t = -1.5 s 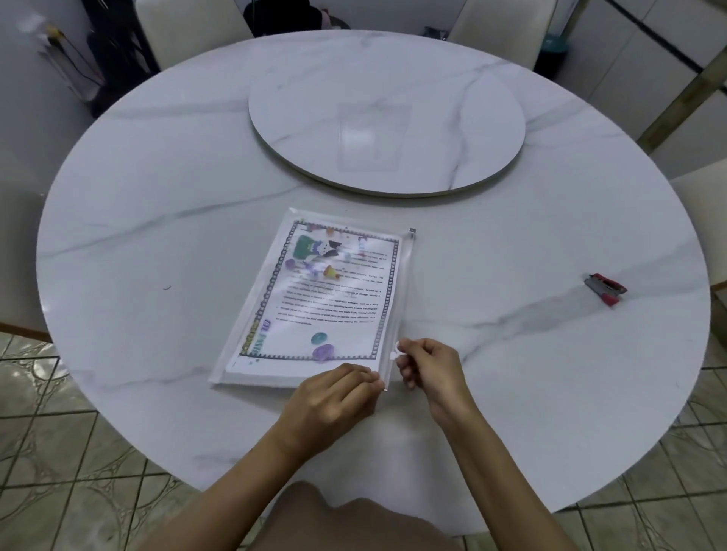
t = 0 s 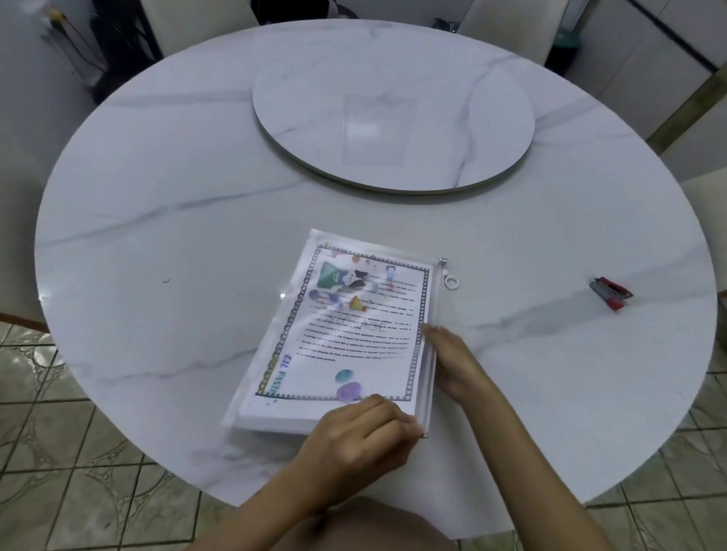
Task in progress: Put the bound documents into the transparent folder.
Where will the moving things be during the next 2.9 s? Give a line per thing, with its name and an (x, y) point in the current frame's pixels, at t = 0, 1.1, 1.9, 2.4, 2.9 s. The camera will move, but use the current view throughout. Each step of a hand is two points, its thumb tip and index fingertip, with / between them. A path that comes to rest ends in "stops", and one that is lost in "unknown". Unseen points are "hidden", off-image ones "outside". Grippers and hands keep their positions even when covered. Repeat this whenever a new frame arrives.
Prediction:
transparent zip folder with documents: (341, 333) (399, 340) stops
small red stapler: (610, 293) (610, 293) (610, 290) (500, 299) (411, 342)
left hand: (413, 424)/(410, 427) (335, 343)/(316, 323) (338, 347)/(328, 318) (335, 351)/(325, 316) (325, 385)/(320, 344)
right hand: (416, 328)/(404, 327) (467, 332)/(471, 316) (596, 289)/(606, 288) (477, 302)/(481, 290) (408, 347)/(405, 330)

